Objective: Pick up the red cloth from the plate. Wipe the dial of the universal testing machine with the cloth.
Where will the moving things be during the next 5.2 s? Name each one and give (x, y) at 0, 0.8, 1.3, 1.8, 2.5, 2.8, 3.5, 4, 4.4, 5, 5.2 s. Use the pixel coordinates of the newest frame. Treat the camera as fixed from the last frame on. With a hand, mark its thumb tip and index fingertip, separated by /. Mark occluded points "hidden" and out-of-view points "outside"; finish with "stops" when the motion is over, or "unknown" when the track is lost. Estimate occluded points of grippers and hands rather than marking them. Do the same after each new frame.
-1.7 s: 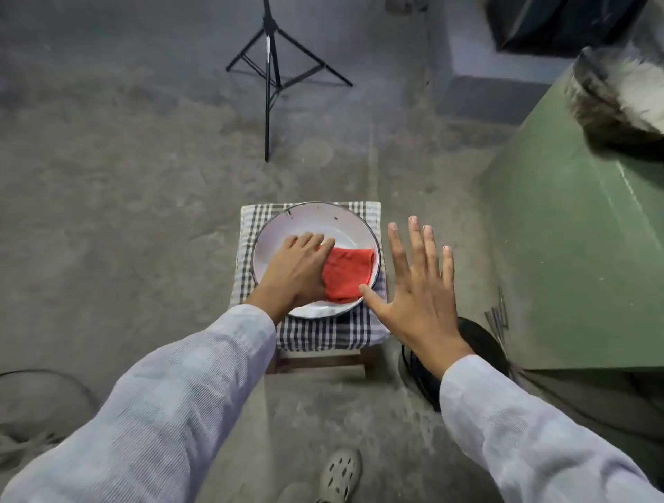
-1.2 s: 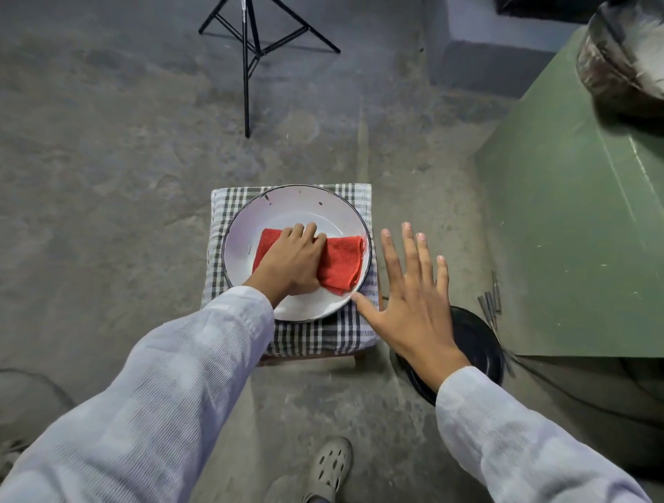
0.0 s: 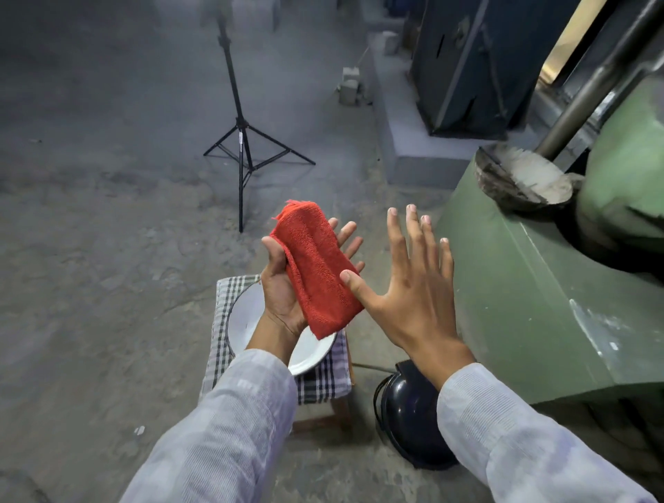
red cloth: (315, 268) outside hidden hidden hidden hidden hidden hidden hidden hidden hidden

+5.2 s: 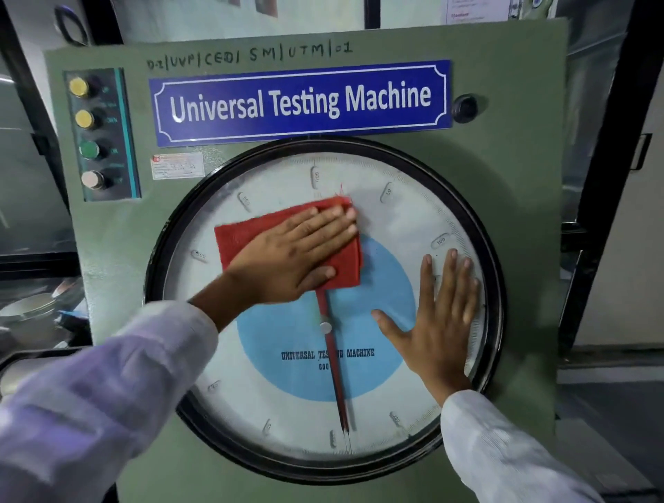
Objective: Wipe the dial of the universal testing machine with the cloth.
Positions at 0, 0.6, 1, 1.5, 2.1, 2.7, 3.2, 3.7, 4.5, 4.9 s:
red cloth: (289, 247) (333, 248) (394, 263) (287, 235) (294, 265) (245, 248) (347, 268) (302, 199) (389, 170) (287, 157)
left hand: (326, 255)/(340, 213) (374, 255)/(391, 213) (432, 282)/(453, 243) (321, 225)/(299, 181) (338, 264)/(331, 218) (286, 240)/(269, 196) (382, 281)/(401, 241) (344, 210)/(348, 159) (430, 173)/(414, 143) (317, 150)/(291, 103)
right hand: (378, 302)/(436, 258) (380, 301)/(446, 263) (386, 308)/(470, 303) (381, 292)/(435, 247) (381, 293)/(436, 248) (380, 291)/(437, 248) (378, 304)/(460, 281) (373, 270)/(419, 234) (373, 266)/(423, 232) (377, 270)/(435, 237)

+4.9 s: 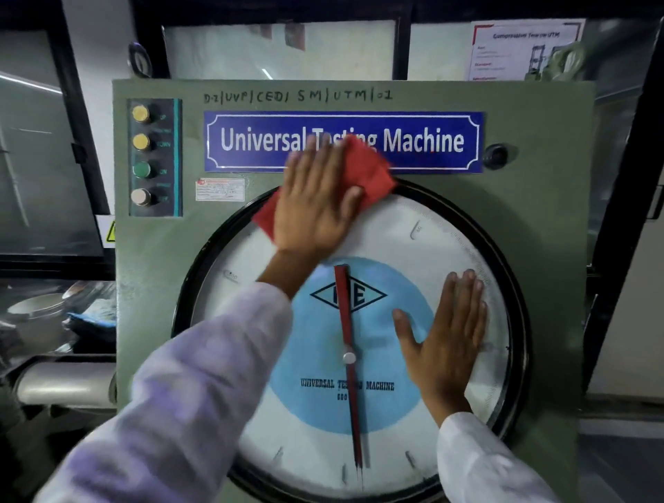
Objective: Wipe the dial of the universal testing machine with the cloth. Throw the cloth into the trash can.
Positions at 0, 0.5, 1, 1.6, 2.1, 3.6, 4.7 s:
red cloth: (326, 192) (230, 254) (188, 275) outside hidden hidden hidden
left hand: (355, 188)/(334, 144) (277, 267)/(218, 205) (187, 276)/(185, 234) outside unknown
right hand: (403, 306)/(462, 278) (402, 307)/(461, 279) (384, 304)/(446, 275) outside unknown

